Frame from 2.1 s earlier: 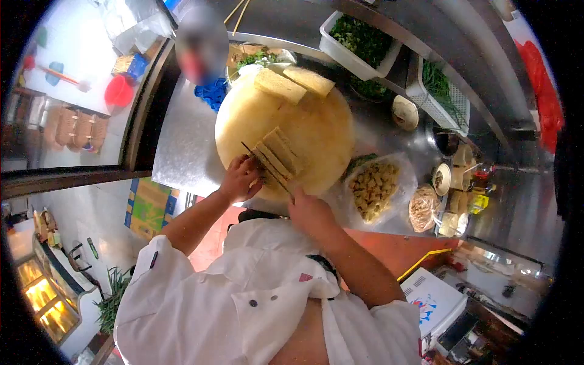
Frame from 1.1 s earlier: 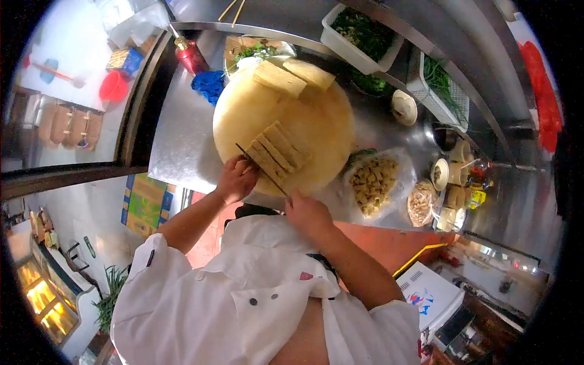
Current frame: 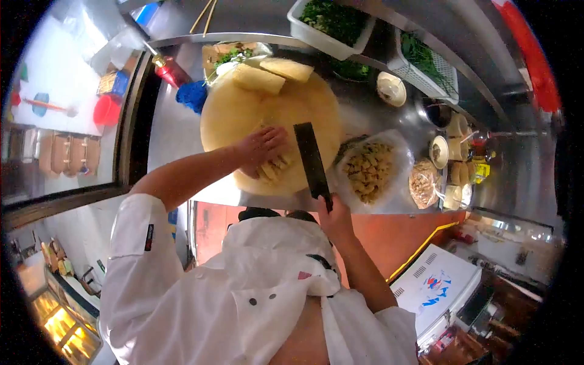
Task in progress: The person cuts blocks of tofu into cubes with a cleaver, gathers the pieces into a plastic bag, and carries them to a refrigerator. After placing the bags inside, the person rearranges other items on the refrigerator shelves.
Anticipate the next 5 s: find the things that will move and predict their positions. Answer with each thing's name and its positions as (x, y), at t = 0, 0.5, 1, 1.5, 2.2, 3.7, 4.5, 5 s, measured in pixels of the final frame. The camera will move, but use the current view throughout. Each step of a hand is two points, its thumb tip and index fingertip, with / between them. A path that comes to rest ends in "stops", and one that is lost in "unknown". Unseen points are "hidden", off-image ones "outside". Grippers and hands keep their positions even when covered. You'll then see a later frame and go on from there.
dark steel cleaver: (313, 164) (329, 164) (304, 144) (301, 145) (298, 141) (286, 143) (279, 144) (269, 138)
pale yellow tofu block: (269, 158) (279, 138) (275, 143) (273, 145) (278, 147) (284, 141) stops
left hand: (261, 176)/(287, 144) (294, 158)/(275, 125) (274, 172)/(275, 160) (259, 145)/(239, 131) (283, 158)/(287, 143) (272, 162)/(276, 146) (268, 171)/(271, 151) (264, 168)/(269, 152)
right hand: (319, 199)/(325, 201) (329, 193)/(334, 195) (309, 173)/(316, 172) (313, 174)/(318, 173) (310, 180)/(318, 179) (303, 179)/(309, 180) (294, 180)/(300, 179) (281, 168)/(287, 169)

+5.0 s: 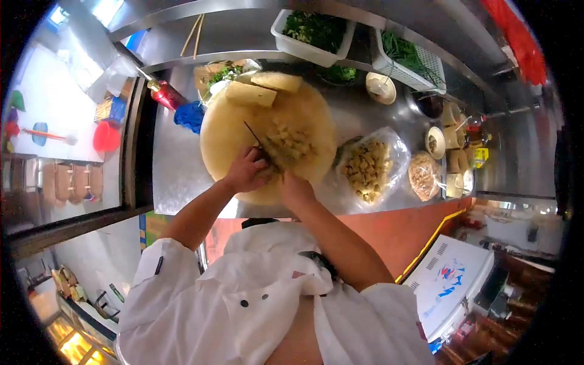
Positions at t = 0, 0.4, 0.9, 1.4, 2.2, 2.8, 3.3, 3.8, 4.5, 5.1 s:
dark steel cleaver: (266, 150) (275, 156) (262, 156) (266, 161) (258, 157) (338, 183) (311, 165) (283, 166) (301, 176) (391, 185)
pale yellow tofu block: (279, 151) (278, 153) (277, 151) (278, 153) (280, 151) (285, 151) (292, 149) (276, 138) (295, 152) (400, 178)
left hand: (265, 179)/(268, 164) (262, 182)/(263, 167) (260, 179)/(260, 166) (259, 184)/(258, 169) (255, 180)/(253, 169) (269, 185)/(274, 145) (290, 181)/(296, 153) (285, 157)/(282, 146) (310, 170)/(309, 157) (400, 190)/(405, 179)
right hand: (281, 177)/(287, 177) (291, 186)/(299, 186) (277, 186)/(284, 185) (284, 193)/(292, 192) (270, 183)/(277, 183) (340, 206)/(340, 212) (309, 189)/(308, 195) (277, 184)/(278, 187) (298, 198)/(297, 194) (380, 205)/(377, 207)

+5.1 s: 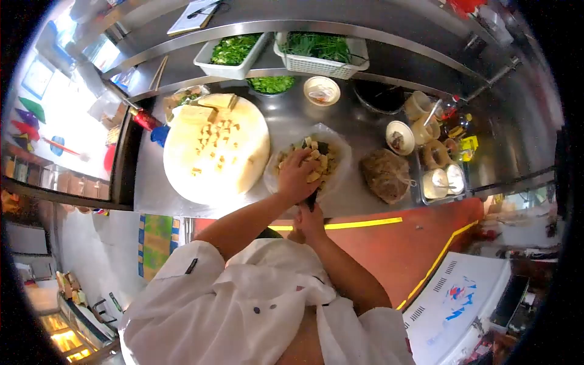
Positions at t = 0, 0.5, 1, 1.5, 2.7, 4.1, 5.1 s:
dark steel cleaver: (314, 178) (342, 195) (330, 184) (256, 169) (219, 158) (363, 190) (234, 166)
pale yellow tofu block: (310, 164) (308, 162) (214, 136) (204, 134) (204, 159) (307, 158) hidden
left hand: (316, 178)/(317, 165) (312, 173)/(314, 154) (256, 158)/(258, 146) (216, 146)/(222, 134) (200, 168)/(204, 145) (297, 155)/(301, 145) (198, 122)/(198, 111)
right hand: (301, 200)/(301, 203) (342, 216)/(346, 219) (329, 212)/(331, 217) (256, 197)/(260, 202) (219, 180)/(224, 184) (352, 216)/(353, 219) (235, 186)/(243, 197)

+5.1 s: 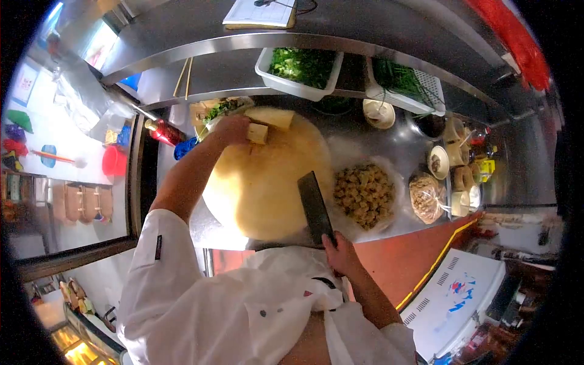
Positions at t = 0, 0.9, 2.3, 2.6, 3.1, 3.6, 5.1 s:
dark steel cleaver: (316, 211) (319, 195) (258, 188) (266, 187) (259, 200) (259, 194) (299, 188)
pale yellow tofu block: (251, 132) (251, 194) (258, 192) (261, 193) (262, 195) (263, 191) (269, 196)
left hand: (247, 143)/(244, 128) (251, 204)/(255, 179) (263, 206)/(262, 200) (263, 207)/(262, 201) (258, 208)/(259, 204) (260, 207)/(259, 204) (270, 208)/(273, 183)
right hand: (324, 237)/(328, 244) (330, 221)/(336, 219) (280, 209)/(288, 210) (287, 209)/(294, 209) (286, 228)/(293, 223) (284, 218)/(290, 217) (312, 220)/(318, 220)

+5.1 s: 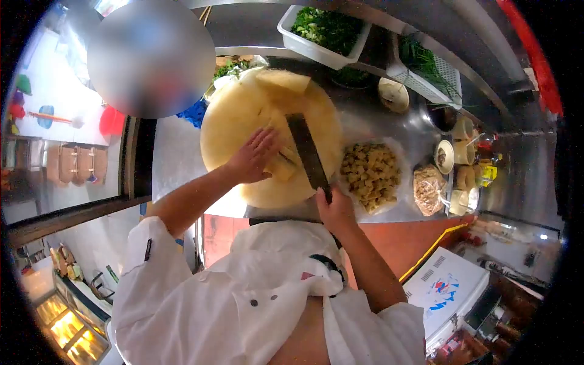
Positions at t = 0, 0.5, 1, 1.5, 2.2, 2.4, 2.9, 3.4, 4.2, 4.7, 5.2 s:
dark steel cleaver: (308, 155) (328, 166) (304, 141) (288, 129) (288, 137) (286, 127) (284, 145) (282, 147) (278, 156) (270, 140) (267, 160)
pale yellow tofu block: (275, 161) (282, 142) (283, 146) (283, 146) (288, 141) (288, 141) (288, 142) (286, 143) stops
left hand: (274, 174)/(281, 148) (290, 163)/(286, 134) (287, 159)/(293, 144) (284, 158)/(288, 145) (279, 162)/(282, 148) (280, 163)/(282, 148) (274, 166)/(276, 155) (269, 163)/(271, 155) (264, 165)/(266, 156) (263, 164)/(267, 155) (259, 170)/(260, 162)
right hand: (319, 191)/(325, 193) (333, 196)/(337, 196) (321, 174)/(326, 177) (303, 161)/(307, 163) (302, 169)/(307, 170) (301, 159)/(306, 160) (298, 181)/(304, 180) (301, 185)/(305, 184) (297, 195)/(303, 187) (287, 169)/(293, 170) (286, 195)/(293, 193)

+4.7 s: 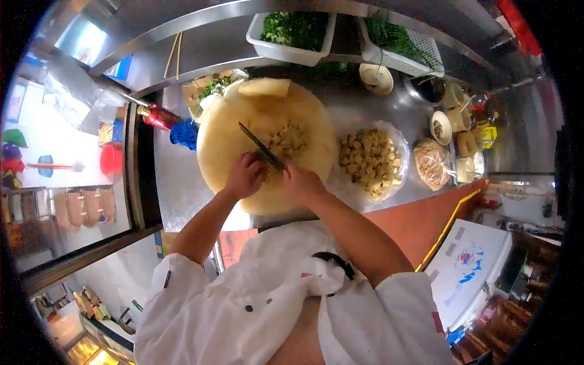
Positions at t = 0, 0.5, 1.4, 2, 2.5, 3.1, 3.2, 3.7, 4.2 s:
dark steel cleaver: (263, 148) (263, 168) (283, 150) (310, 158) (283, 170) (365, 192) (378, 191) (419, 204) (411, 192)
pale yellow tofu block: (277, 149) (276, 150) (270, 155) (286, 146) (275, 149) (363, 177) (377, 174) (365, 153) (375, 156)
left hand: (261, 172)/(263, 163) (259, 179)/(258, 171) (265, 195)/(257, 165) (285, 175)/(288, 142) (286, 164)/(280, 148) (371, 191)/(373, 168) (385, 186)/(385, 164) (374, 162)/(368, 139) (324, 148)/(319, 137)
right hand: (285, 172)/(291, 172) (288, 197)/(295, 195) (304, 179)/(305, 180) (312, 182)/(313, 187) (284, 189)/(285, 194) (359, 211)/(358, 213) (372, 209)/(371, 212) (420, 223)/(419, 227) (412, 218)/(413, 220)

